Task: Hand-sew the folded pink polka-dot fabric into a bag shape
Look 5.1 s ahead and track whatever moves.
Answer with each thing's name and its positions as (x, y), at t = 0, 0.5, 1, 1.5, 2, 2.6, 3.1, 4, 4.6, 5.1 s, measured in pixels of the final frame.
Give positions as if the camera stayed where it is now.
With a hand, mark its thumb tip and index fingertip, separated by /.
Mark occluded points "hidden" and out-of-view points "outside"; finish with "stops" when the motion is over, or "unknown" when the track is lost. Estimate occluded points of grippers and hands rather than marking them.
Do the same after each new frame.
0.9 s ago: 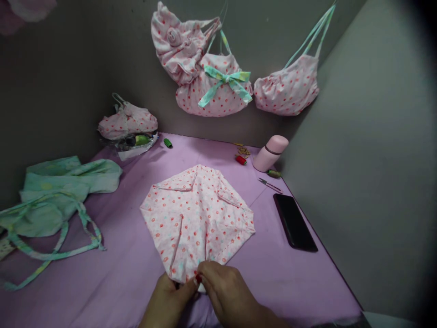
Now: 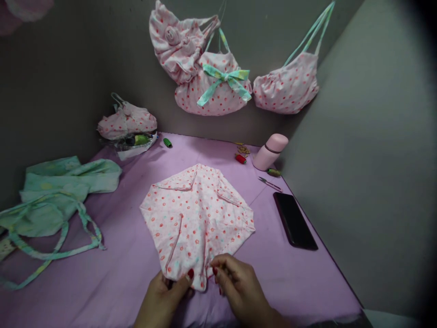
sewing needle with thread: (210, 267) (202, 278) (201, 277) hidden hidden hidden hidden (201, 265) (207, 244) (202, 261)
right hand: (216, 269)/(209, 270) (210, 281)/(199, 283) (209, 280)/(198, 284) (206, 279)/(198, 285) (205, 276)/(197, 282) (202, 273)/(196, 279) (196, 275)/(192, 281) (205, 255)/(204, 260) (212, 255)/(204, 249) (203, 258)/(203, 271)

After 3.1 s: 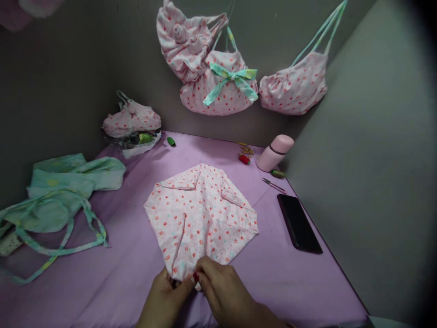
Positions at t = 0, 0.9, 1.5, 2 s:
sewing needle with thread: hidden (206, 265) (212, 244) (207, 262)
right hand: (201, 276)/(196, 281) (210, 255)/(209, 261) (217, 256)/(209, 250) (209, 259)/(208, 272)

